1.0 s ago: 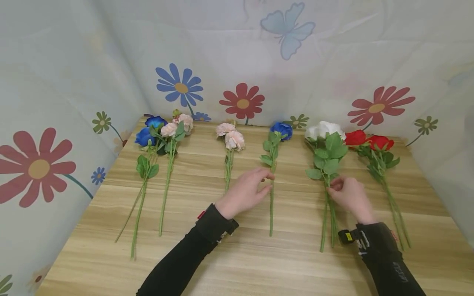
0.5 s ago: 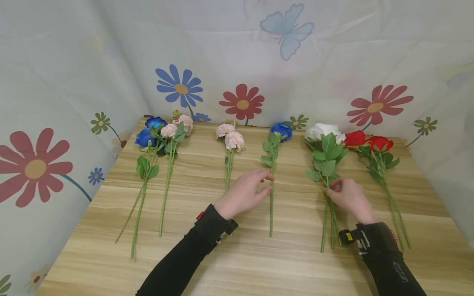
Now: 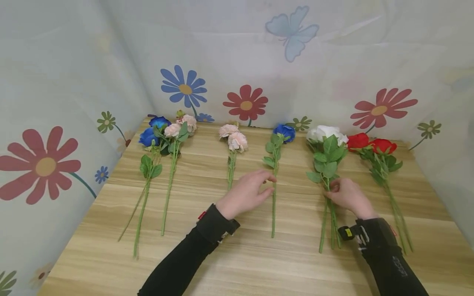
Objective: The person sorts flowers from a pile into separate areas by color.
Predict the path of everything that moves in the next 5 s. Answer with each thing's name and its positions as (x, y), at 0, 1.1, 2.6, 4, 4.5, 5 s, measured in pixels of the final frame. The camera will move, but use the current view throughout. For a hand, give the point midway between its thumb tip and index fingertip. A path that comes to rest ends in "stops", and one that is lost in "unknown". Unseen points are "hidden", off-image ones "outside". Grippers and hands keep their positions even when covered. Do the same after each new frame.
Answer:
pale pink flower sprig: (176, 148) (176, 148) (176, 148) (178, 147) (187, 142) (196, 133)
left hand: (278, 184) (261, 174) (175, 177) (181, 188) (194, 179) (203, 179)
right hand: (329, 189) (308, 164) (226, 167) (225, 171) (231, 171) (246, 171)

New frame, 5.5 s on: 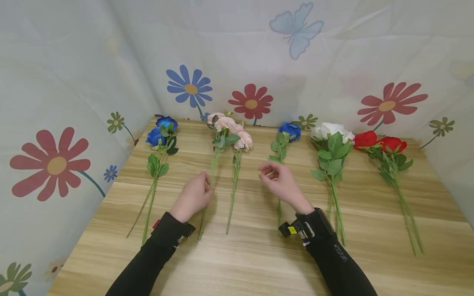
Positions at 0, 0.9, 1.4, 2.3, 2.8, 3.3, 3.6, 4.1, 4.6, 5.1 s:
left hand: (218, 186) (229, 186) (233, 190) (236, 187) (230, 180) (199, 175) (175, 176) (152, 187) (151, 195) (159, 196)
right hand: (262, 172) (265, 171) (265, 171) (265, 171) (262, 173) (233, 171) (214, 173) (199, 176) stops

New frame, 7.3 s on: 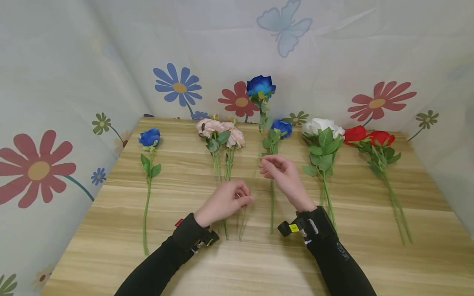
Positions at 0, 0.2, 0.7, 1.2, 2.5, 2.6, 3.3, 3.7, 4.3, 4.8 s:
blue rose with dark leaves: (262, 130) (260, 134) (260, 135) (269, 137) (276, 150) (276, 149) (275, 149) stops
left hand: (254, 198) (256, 201) (258, 203) (253, 189) (239, 179) (239, 179) (239, 180) (239, 182) (231, 176) (210, 174)
right hand: (265, 160) (264, 160) (261, 166) (272, 162) (282, 168) (282, 168) (281, 172) (279, 172) (277, 164) (252, 162)

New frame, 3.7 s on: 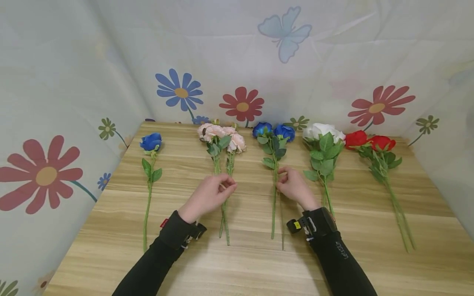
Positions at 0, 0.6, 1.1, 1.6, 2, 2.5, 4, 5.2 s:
blue rose with green leaves: (151, 180) (151, 180) (151, 180) (151, 180) (151, 180) (149, 181) (159, 172) (232, 152)
left hand: (240, 186) (232, 181) (211, 178) (172, 186) (156, 198) (154, 208) (168, 195) (234, 181)
right hand: (280, 176) (278, 168) (253, 167) (220, 166) (202, 173) (198, 180) (209, 176) (270, 164)

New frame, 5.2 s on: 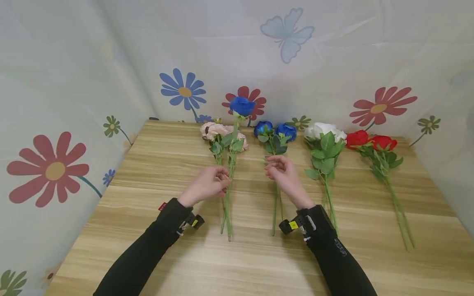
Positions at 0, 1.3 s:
blue rose with green leaves: (234, 150) (280, 160)
left hand: (236, 179) (282, 189)
right hand: (271, 162) (298, 165)

